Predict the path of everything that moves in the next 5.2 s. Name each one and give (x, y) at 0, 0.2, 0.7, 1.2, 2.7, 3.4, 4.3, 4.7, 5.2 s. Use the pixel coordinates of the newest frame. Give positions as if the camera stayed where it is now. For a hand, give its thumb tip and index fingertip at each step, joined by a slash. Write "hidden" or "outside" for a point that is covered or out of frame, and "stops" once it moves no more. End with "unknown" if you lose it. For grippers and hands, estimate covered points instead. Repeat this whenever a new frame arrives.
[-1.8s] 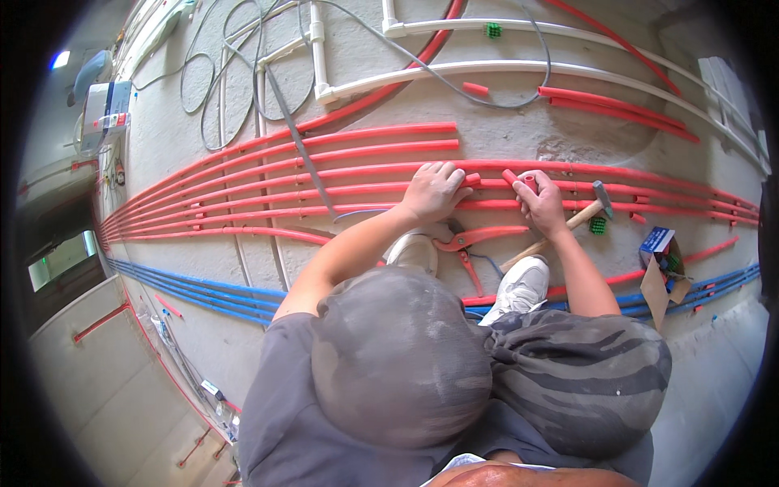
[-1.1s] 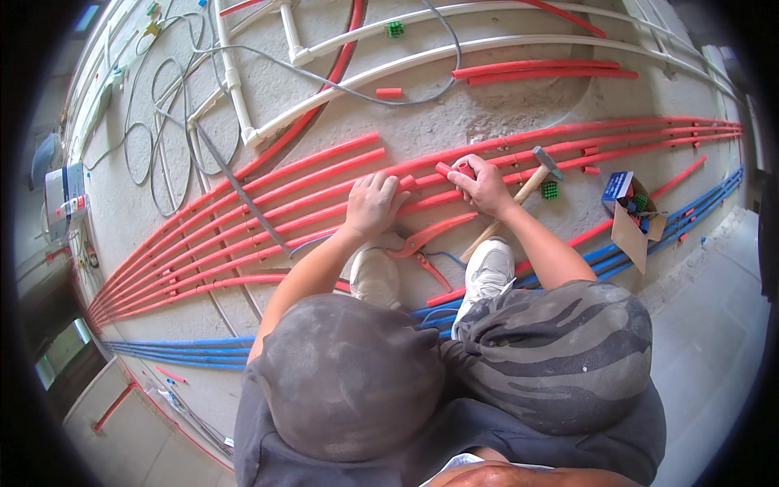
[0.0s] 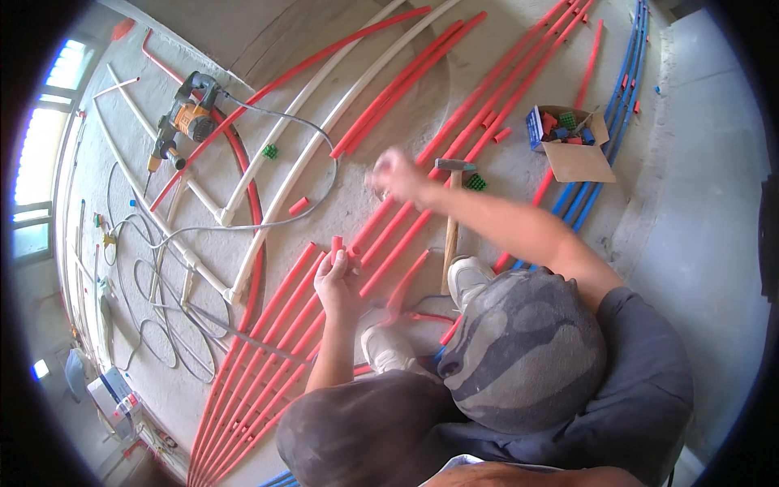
short red conduit pipe: (411, 78) (411, 78) (435, 90) (384, 149) (524, 159) stops
short red conduit pipe: (393, 85) (393, 85) (440, 76) (354, 126) (520, 151) (515, 172) stops
long red conduit pipe: (262, 93) (262, 93) (262, 93) (262, 93) (262, 93) (262, 93) (260, 103) (321, 83) (498, 110)
small red pipe coupling: (337, 245) (341, 252) (333, 262) (379, 253) hidden hidden hidden hidden hidden
left hand: (340, 251)/(344, 249) (343, 257)/(347, 254) (335, 268)/(339, 263) (382, 259)/(388, 247) (417, 281)/(418, 280) (381, 271)/(375, 266) (344, 267)/(325, 252) (341, 263)/(323, 250) (353, 263)/(321, 238)
right hand: (363, 181)/(376, 170) (389, 89)/(428, 76) (423, 84)/(424, 84) (401, 251)/(392, 231) (506, 164)/(516, 163) (478, 163)/(490, 128) (332, 73)/(330, 71) (406, 46)/(409, 37) (606, 65)/(615, 62)

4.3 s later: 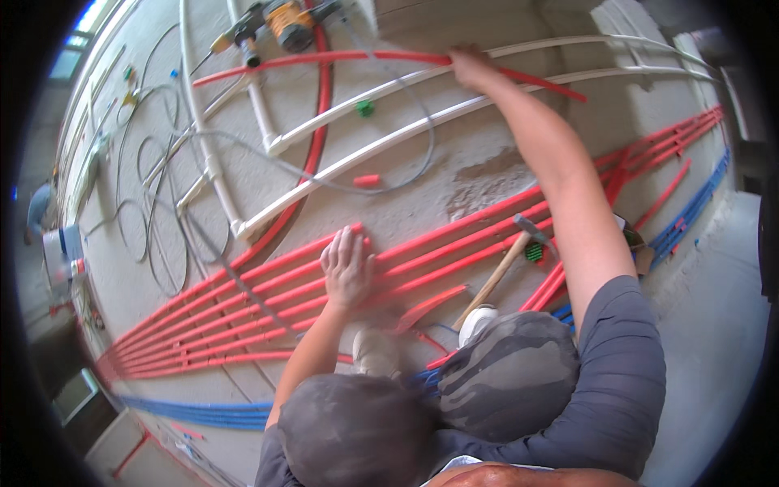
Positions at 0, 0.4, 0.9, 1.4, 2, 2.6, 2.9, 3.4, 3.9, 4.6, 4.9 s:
short red conduit pipe: (589, 237) (589, 237) (589, 237) (589, 237) (589, 237) (580, 255) (527, 239) (474, 219) (463, 248) (475, 214) (463, 189)
short red conduit pipe: (562, 265) (562, 265) (562, 265) (562, 265) (562, 265) (572, 254) (528, 224) (552, 207) (495, 284) stops
long red conduit pipe: (389, 55) (461, 73) (574, 185) (601, 252) (502, 217) (464, 233) stops
left hand: (371, 257)/(360, 234) (370, 251)/(358, 231) (391, 264)/(380, 231) (414, 294)/(413, 257) (366, 331)/(356, 321) (369, 297)/(361, 285) (440, 321)/(435, 289) (410, 298)/(406, 291) (395, 290)/(390, 287) (351, 246)/(344, 216) (346, 244)/(344, 230)
right hand: (455, 62)/(453, 59) (544, 90)/(550, 83) (679, 212)/(687, 214) (702, 240)/(708, 239) (574, 219)/(587, 209) (564, 270)/(572, 245) (503, 257)/(502, 228) (521, 242)/(522, 241) (477, 229)/(469, 231) (526, 197)/(526, 196) (522, 161)/(516, 156)

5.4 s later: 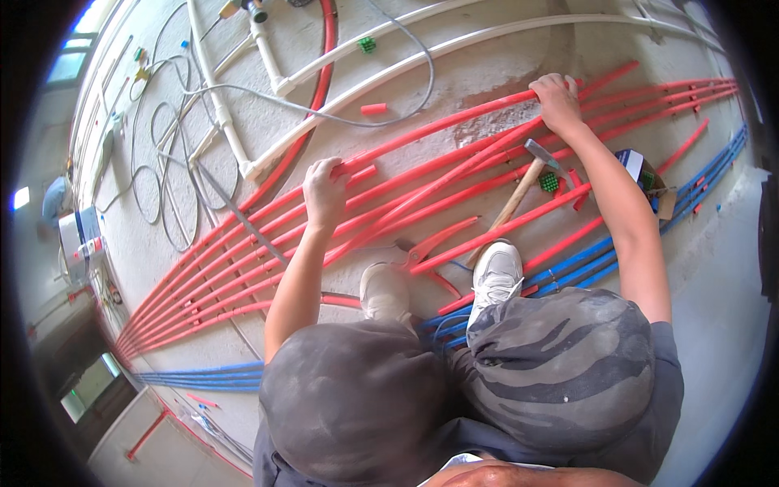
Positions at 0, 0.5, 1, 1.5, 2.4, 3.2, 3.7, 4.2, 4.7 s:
short red conduit pipe: (448, 122) (462, 110) (466, 107) (515, 187) (476, 123) (476, 130) (503, 109) (484, 125) (482, 139)
left hand: (343, 175)/(338, 160) (345, 174)/(342, 161) (337, 178)/(341, 164) (397, 233)/(367, 232) (373, 186)/(364, 174) (365, 183)/(362, 165) (362, 182)/(360, 172) stops
right hand: (544, 95)/(533, 86) (531, 88)/(525, 83) (526, 90)/(520, 79) (553, 169)/(560, 170) (523, 106)/(513, 103) (543, 103)/(536, 104) (556, 95)/(555, 97) (545, 101)/(544, 104) (555, 119)/(553, 122)

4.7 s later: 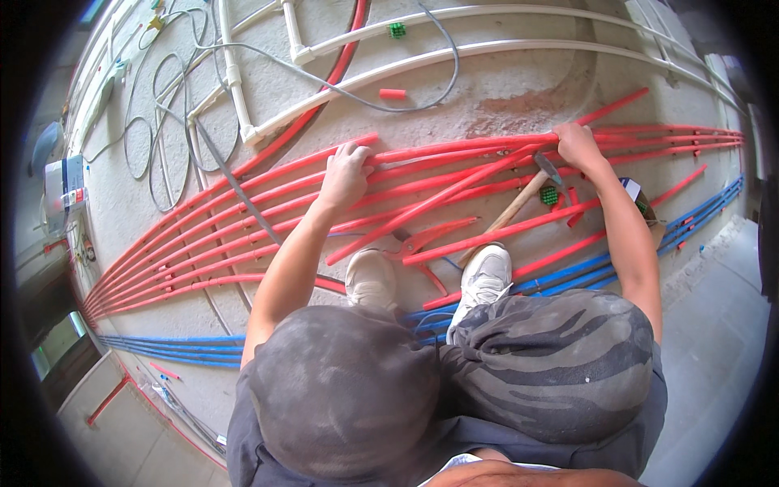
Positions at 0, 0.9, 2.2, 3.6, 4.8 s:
short red conduit pipe: (493, 142) (501, 148) (488, 132) (516, 161) (432, 142)
left hand: (370, 167)/(369, 154) (376, 167)/(361, 160) (373, 165)/(369, 153) (373, 188)/(374, 179) (347, 208)/(338, 207)
right hand: (562, 137)/(559, 139) (552, 148)/(552, 148) (548, 123)/(544, 125) (468, 177)/(467, 170) (543, 224)/(537, 210)

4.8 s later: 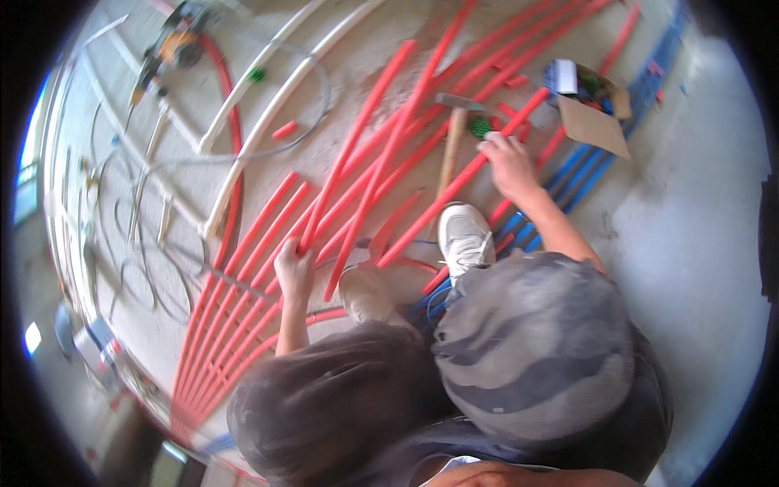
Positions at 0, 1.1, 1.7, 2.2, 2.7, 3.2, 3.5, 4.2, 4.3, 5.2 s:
short red conduit pipe: (349, 146) (263, 162) (165, 199) (194, 154) (213, 157) (234, 169) (234, 164) (214, 200) (190, 218) (210, 252)
short red conduit pipe: (465, 178) (366, 102) (348, 5) (372, 85) (375, 91) (360, 103) (361, 99) (358, 96) (352, 100) (355, 105)
left hand: (311, 247)/(305, 249) (285, 236)/(286, 242) (235, 237)/(244, 250) (258, 228)/(266, 242) (267, 228)/(274, 240) (274, 228)/(280, 234) (275, 228)/(281, 237) (256, 237)/(260, 248) (242, 241)/(246, 251) (248, 248)/(246, 250)
right hand: (494, 155)/(481, 145) (402, 69)/(389, 64) (349, 42)/(352, 25) (356, 89)/(360, 96) (358, 96)/(362, 101) (352, 103)/(355, 108) (349, 101)/(352, 106) (355, 90)/(356, 97) (351, 90)/(353, 97) (352, 103)/(352, 109)

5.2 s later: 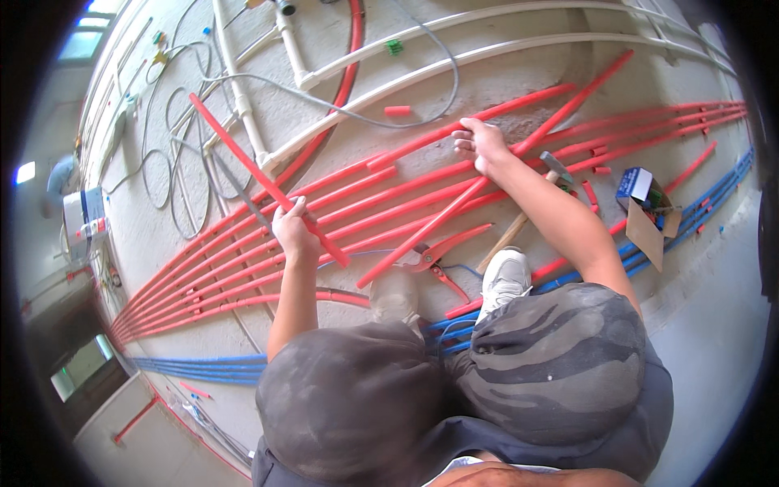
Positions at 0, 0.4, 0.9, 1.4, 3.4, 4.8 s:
short red conduit pipe: (262, 179) (268, 179) (247, 195) (253, 167) (356, 205) (305, 206)
short red conduit pipe: (469, 122) (460, 99) (452, 120) stops
gray pipe bending spring: (247, 201) (247, 201) (269, 226) (311, 193) hidden (527, 209)
left hand: (302, 196)/(298, 196) (303, 196)/(296, 197) (287, 223)/(273, 229) (311, 171)/(311, 173) (325, 237)/(304, 243) (227, 245)/(214, 243)
right hand: (465, 118)/(461, 123) (457, 95)/(453, 101) (446, 146)/(440, 146) (409, 150)/(396, 155) unknown

